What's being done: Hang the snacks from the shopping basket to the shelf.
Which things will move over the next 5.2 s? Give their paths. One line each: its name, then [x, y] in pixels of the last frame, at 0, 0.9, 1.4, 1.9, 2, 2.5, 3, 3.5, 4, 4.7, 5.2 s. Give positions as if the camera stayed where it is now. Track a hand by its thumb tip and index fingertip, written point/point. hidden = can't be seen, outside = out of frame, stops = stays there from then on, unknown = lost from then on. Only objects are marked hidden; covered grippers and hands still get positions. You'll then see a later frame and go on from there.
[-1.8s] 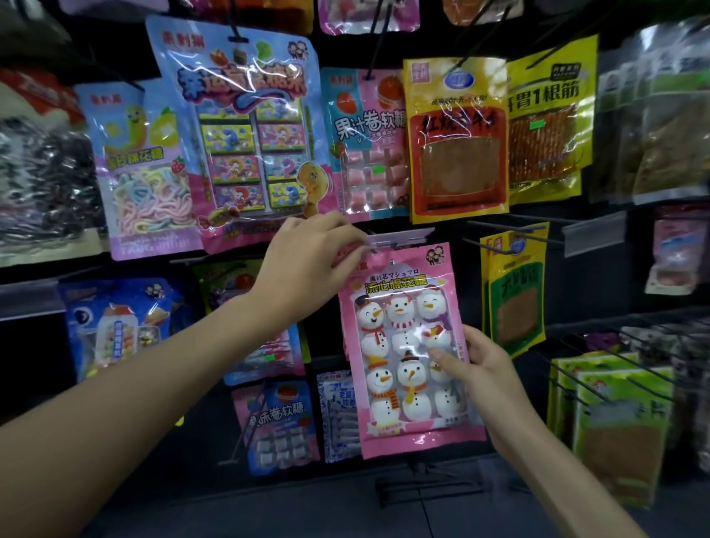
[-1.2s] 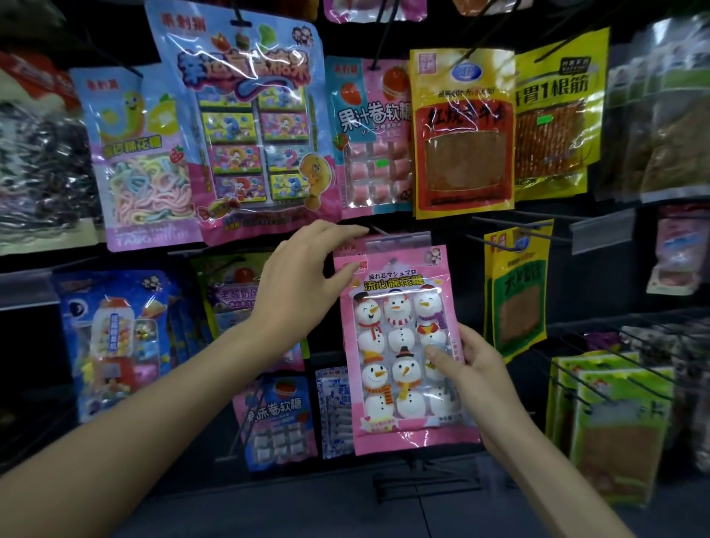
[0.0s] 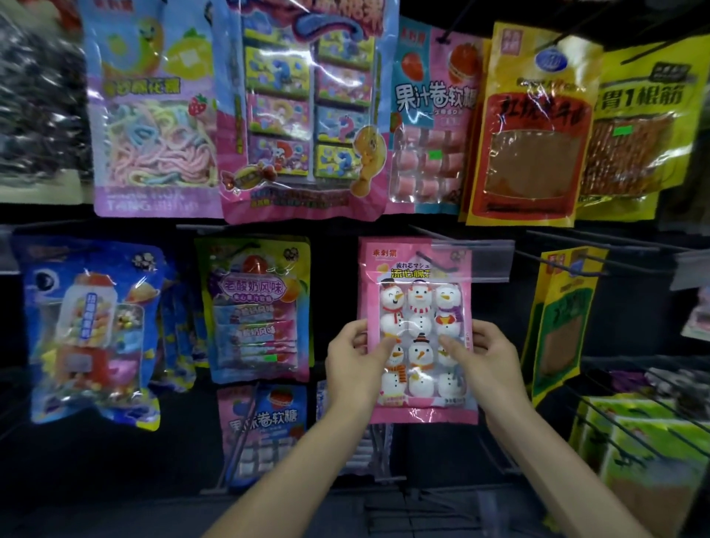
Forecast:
pink snowman marshmallow pack: [418, 331] [405, 309] stops
left hand: [392, 334]/[379, 323] [381, 315]/[371, 316] [384, 323]/[371, 316] [384, 364]/[344, 333] [376, 378]/[342, 341] outside/[349, 468] outside outside outside outside outside
right hand: [442, 336]/[453, 324] [424, 318]/[439, 310] [427, 322]/[445, 305] [440, 335]/[468, 314] [445, 348]/[472, 322] outside/[420, 456] outside outside outside outside outside

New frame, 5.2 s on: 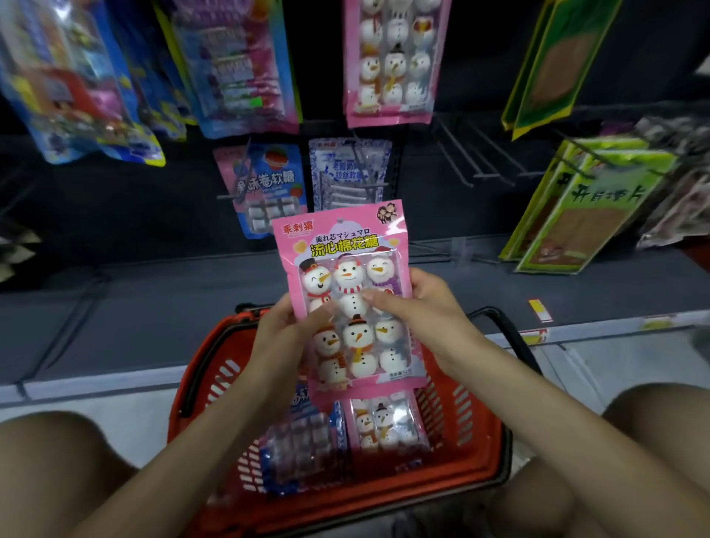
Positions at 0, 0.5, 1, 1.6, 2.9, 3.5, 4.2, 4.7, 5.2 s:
pink snowman marshmallow pack: [351, 302] [462, 201] [492, 163] [470, 147] [460, 49] [443, 59] [426, 55] [408, 41] [400, 37]
left hand: [331, 308]/[333, 293] [388, 190]/[390, 163] outside outside outside outside [388, 41]/[373, 24] [377, 35]/[361, 24] [373, 19]/[352, 14]
right hand: [364, 295]/[371, 280] [471, 217]/[474, 198] [490, 179]/[499, 164] [479, 162]/[484, 146] [489, 25]/[491, 11] [474, 27]/[477, 14] [454, 36]/[472, 29] [433, 26]/[449, 19] [424, 14]/[445, 8]

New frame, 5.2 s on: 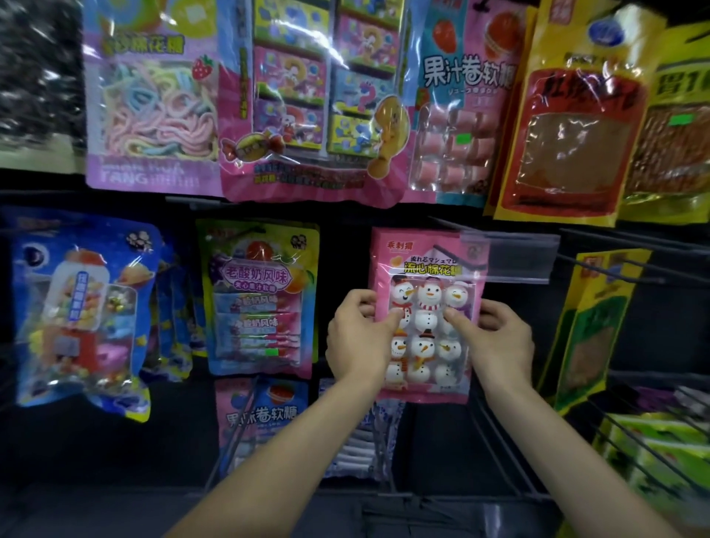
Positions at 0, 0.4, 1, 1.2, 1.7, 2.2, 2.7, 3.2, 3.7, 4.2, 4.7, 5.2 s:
pink snowman marshmallow pack: [426, 319] [424, 315] [425, 316] [427, 314] [446, 354] stops
pink snowman marshmallow pack: outside outside outside outside outside outside outside outside outside outside outside [567, 512]
left hand: [400, 304]/[381, 297] [400, 304]/[381, 296] [399, 306]/[375, 291] [396, 313]/[365, 292] [357, 484]/[345, 419] outside outside outside outside outside outside [465, 335]/[467, 281]
right hand: [449, 306]/[468, 300] [449, 305]/[468, 297] [443, 320]/[481, 293] [451, 336]/[496, 298] outside/[453, 414] outside outside outside outside outside outside outside/[631, 528]

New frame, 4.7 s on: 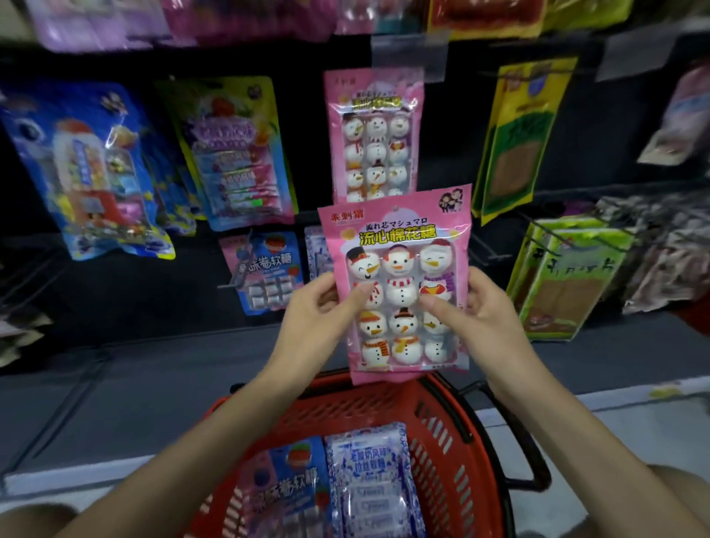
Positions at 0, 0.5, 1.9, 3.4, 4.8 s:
pink snowman marshmallow pack: [399, 286] [464, 241] [415, 175] [396, 173] [378, 151]
clear plastic price tag holder: [409, 58] [409, 58] [409, 26] [411, 63] [411, 63]
left hand: [368, 285]/[372, 278] [378, 129]/[377, 85] [383, 21]/[382, 52] [364, 154]/[340, 129] [354, 146]/[334, 129]
right hand: [425, 298]/[430, 272] [479, 253]/[486, 238] [433, 165]/[444, 147] [413, 166]/[421, 152] [404, 169]/[422, 130]

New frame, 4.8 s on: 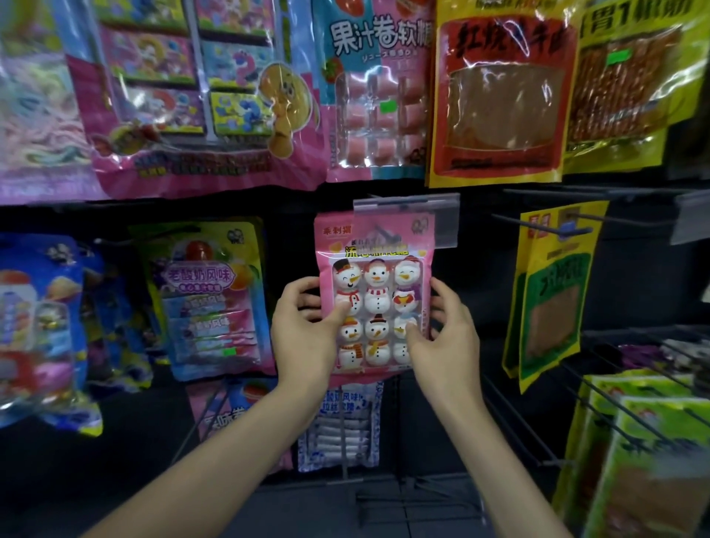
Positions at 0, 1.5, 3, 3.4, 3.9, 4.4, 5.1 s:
left hand: [346, 296]/[322, 276] outside outside outside outside outside outside
right hand: [411, 322]/[432, 276] outside outside outside outside outside outside

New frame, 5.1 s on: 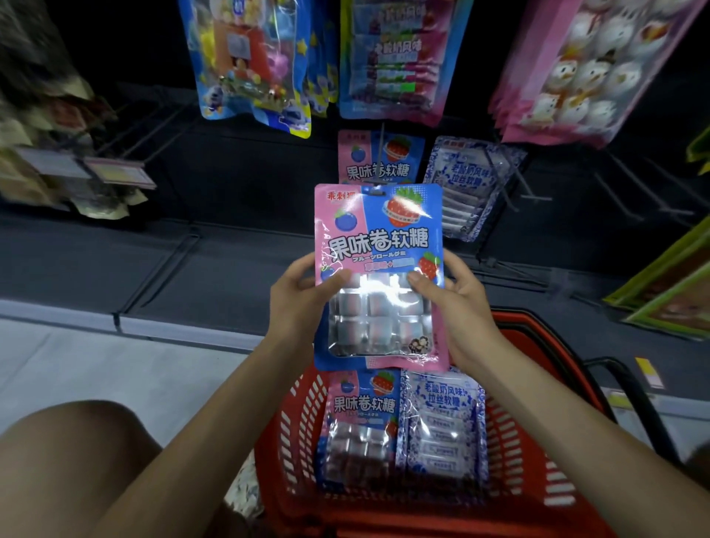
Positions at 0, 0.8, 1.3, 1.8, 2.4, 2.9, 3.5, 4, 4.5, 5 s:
pink and blue fruit roll candy pack: [379, 277] [377, 266] [371, 240] [375, 218] [376, 193] [374, 189] stops
left hand: [352, 277]/[341, 258] [346, 256]/[338, 241] [347, 229]/[337, 219] [350, 210]/[338, 207] [341, 175]/[341, 174] [344, 151]/[343, 151] [340, 147]/[337, 145] [337, 155]/[334, 147] [339, 201]/[329, 185] [347, 286]/[335, 248]
right hand: [409, 279]/[419, 249] [402, 261]/[415, 241] [392, 236]/[404, 224] [397, 214]/[403, 213] [407, 194]/[410, 189] [413, 160]/[417, 168] [415, 152]/[418, 161] [417, 157]/[424, 155] [406, 196]/[419, 186] [375, 282]/[388, 234]

